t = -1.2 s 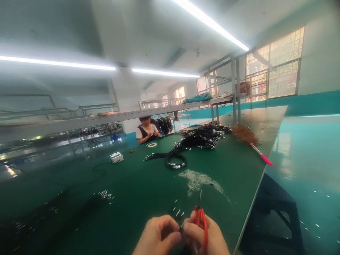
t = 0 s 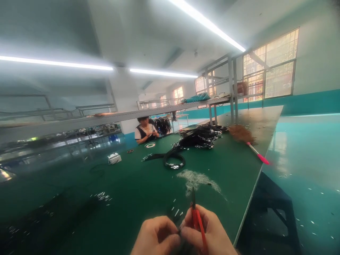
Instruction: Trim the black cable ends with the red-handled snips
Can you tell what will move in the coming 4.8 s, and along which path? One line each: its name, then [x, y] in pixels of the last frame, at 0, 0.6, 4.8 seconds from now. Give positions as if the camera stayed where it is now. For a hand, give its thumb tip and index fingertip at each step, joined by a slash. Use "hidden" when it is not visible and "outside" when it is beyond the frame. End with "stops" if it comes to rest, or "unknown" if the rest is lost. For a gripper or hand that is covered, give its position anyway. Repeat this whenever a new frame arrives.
left hand: [183, 236]/[179, 241] [180, 226]/[181, 239] [164, 228]/[166, 232]

